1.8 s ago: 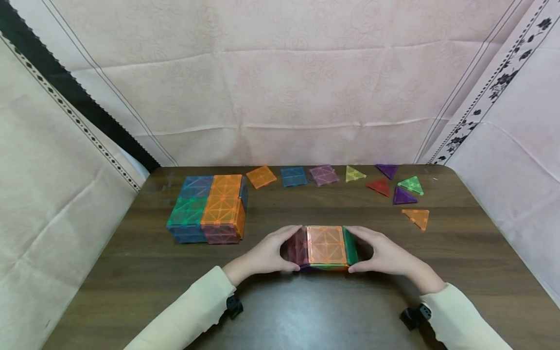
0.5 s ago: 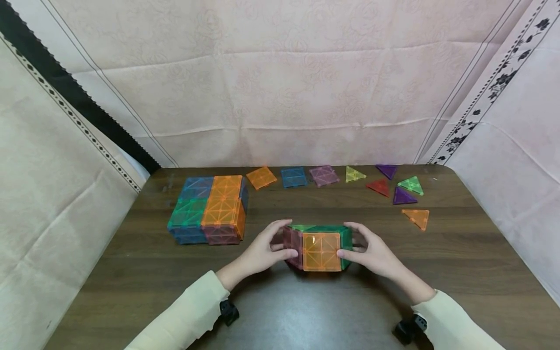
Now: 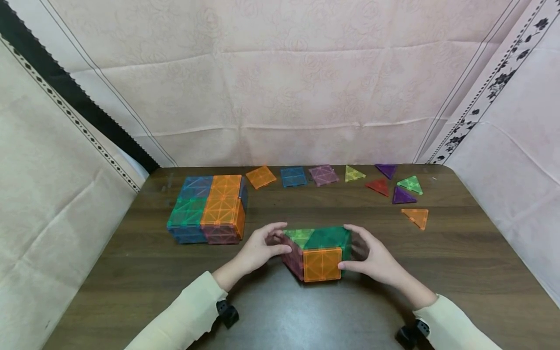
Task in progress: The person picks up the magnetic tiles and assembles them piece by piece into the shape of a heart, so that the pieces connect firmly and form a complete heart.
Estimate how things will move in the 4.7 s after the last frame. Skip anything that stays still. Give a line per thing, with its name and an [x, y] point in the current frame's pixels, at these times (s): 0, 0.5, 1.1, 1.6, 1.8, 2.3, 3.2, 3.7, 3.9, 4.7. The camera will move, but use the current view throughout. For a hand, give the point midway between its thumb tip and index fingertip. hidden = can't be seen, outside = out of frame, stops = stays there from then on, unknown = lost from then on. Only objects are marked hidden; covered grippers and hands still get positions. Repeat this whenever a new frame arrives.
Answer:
green and orange trapezoid tile block: [318, 252] [308, 256] [262, 263] [220, 262] [211, 260] [202, 250] stops
left hand: [287, 236] [279, 248] [230, 255] [187, 253] [176, 253] [166, 245] [169, 226] [174, 220] stops
right hand: [339, 244] [329, 249] [286, 249] [246, 246] [238, 245] [228, 239] [233, 220] [232, 222] [232, 223] [291, 210]

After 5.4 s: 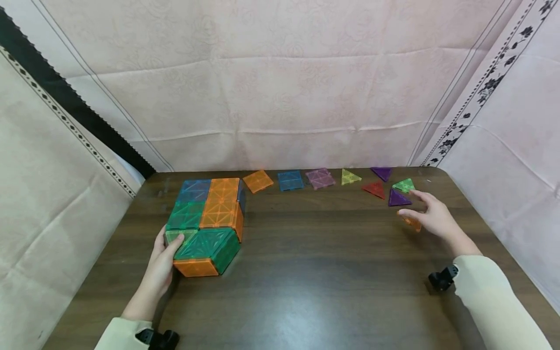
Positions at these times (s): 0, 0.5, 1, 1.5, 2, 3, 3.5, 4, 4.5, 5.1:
orange triangle tile: [413, 223] [412, 217] [406, 214] [360, 208] [319, 226] [303, 234] [303, 235] [305, 236] [311, 242] [311, 243]
purple triangle tile: [398, 198] [398, 198] [398, 198] [398, 198] [398, 198] [397, 196] [397, 197] [394, 205] [349, 220] [322, 236]
left hand: [172, 227] [171, 227] [164, 209] [267, 213] [315, 225] [299, 232] [298, 232] [301, 233] [308, 238] [308, 239]
right hand: [402, 201] [407, 213] [400, 212] [355, 208] [316, 227] [396, 191] [396, 198] [387, 204] [345, 217] [316, 230]

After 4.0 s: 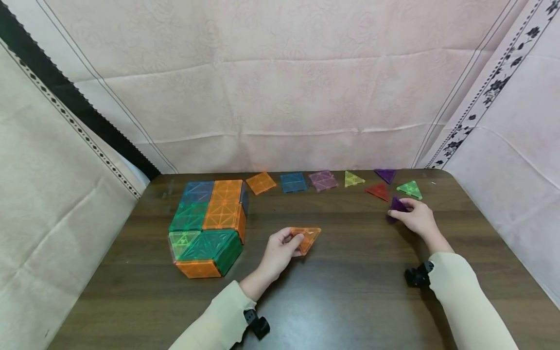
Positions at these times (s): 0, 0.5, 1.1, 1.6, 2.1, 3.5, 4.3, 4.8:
orange triangle tile: [306, 238] [312, 244] [312, 246] [307, 251] [305, 250] [298, 247] stops
purple triangle tile: [397, 207] [352, 223] [324, 238] [319, 238] [316, 238] [310, 234] stops
red triangle tile: [380, 192] [380, 192] [380, 192] [380, 192] [380, 192] [377, 189] [348, 214] [325, 237]
right hand: [391, 206] [348, 219] [318, 232] [310, 237] [307, 235] [376, 188] [350, 213] [325, 237]

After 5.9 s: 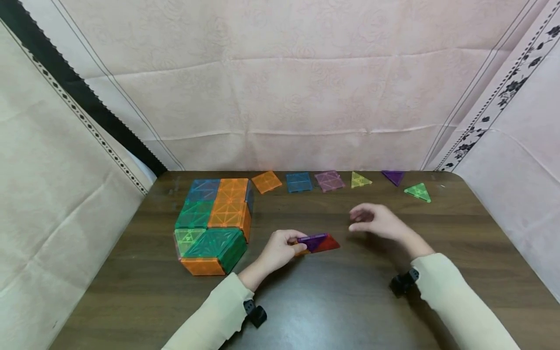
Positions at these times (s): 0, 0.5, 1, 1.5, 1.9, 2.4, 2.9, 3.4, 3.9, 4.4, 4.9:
green triangle tile: [419, 192] [419, 192] [416, 190] [408, 194] [356, 207] [311, 242] [307, 250] [304, 251] [305, 253] [305, 252] [307, 257]
yellow triangle tile: [360, 180] [360, 180] [360, 180] [360, 180] [360, 180] [360, 180] [360, 180] [358, 179] [361, 182] [349, 189] [324, 248]
left hand: [306, 245] [306, 246] [306, 246] [308, 245] [310, 240] [313, 240] [304, 249] [302, 252] [302, 254] [302, 253] [306, 258]
right hand: [349, 220] [415, 187] [419, 193] [409, 197] [363, 209] [318, 242] [360, 183] [359, 180] [366, 188] [358, 193] [332, 243]

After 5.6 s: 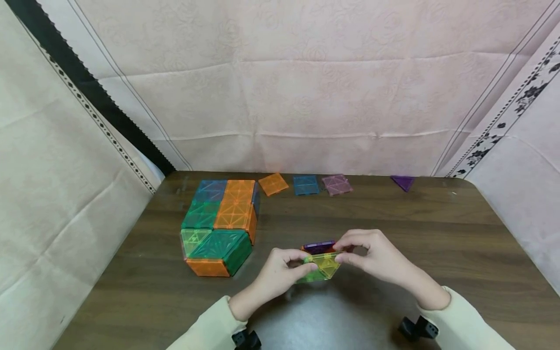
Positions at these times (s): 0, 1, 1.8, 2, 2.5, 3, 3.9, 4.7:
yellow triangle tile: [327, 264] [325, 260] [329, 264] [330, 264] [326, 264] [325, 262] [327, 267] [326, 278]
purple triangle tile: [403, 182] [400, 181] [390, 201] [392, 202] [392, 202] [390, 212] [347, 270] [347, 278]
left hand: [316, 266] [311, 265] [315, 269] [315, 269] [313, 269] [312, 266] [315, 271] [317, 284]
right hand: [333, 254] [401, 181] [390, 200] [390, 193] [388, 201] [385, 211] [343, 269] [335, 281]

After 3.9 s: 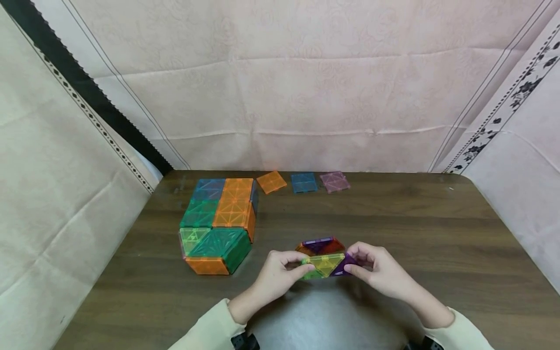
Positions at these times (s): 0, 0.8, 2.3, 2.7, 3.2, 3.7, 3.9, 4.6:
green triangle tile: [312, 272] [311, 278] [311, 279] [310, 278] [313, 280] [315, 298] [316, 301] [315, 305]
yellow triangle tile: [326, 263] [325, 275] [326, 275] [325, 275] [329, 276] [337, 304] [336, 312] [337, 312]
mauve square tile: [334, 182] [334, 182] [332, 180] [338, 184] [343, 202] [347, 279] [345, 288] [344, 288]
left hand: [314, 267] [316, 280] [317, 282] [316, 281] [320, 283] [329, 305] [329, 310] [330, 316]
right hand: [342, 266] [334, 278] [331, 180] [340, 181] [345, 207] [349, 282] [347, 292] [346, 293]

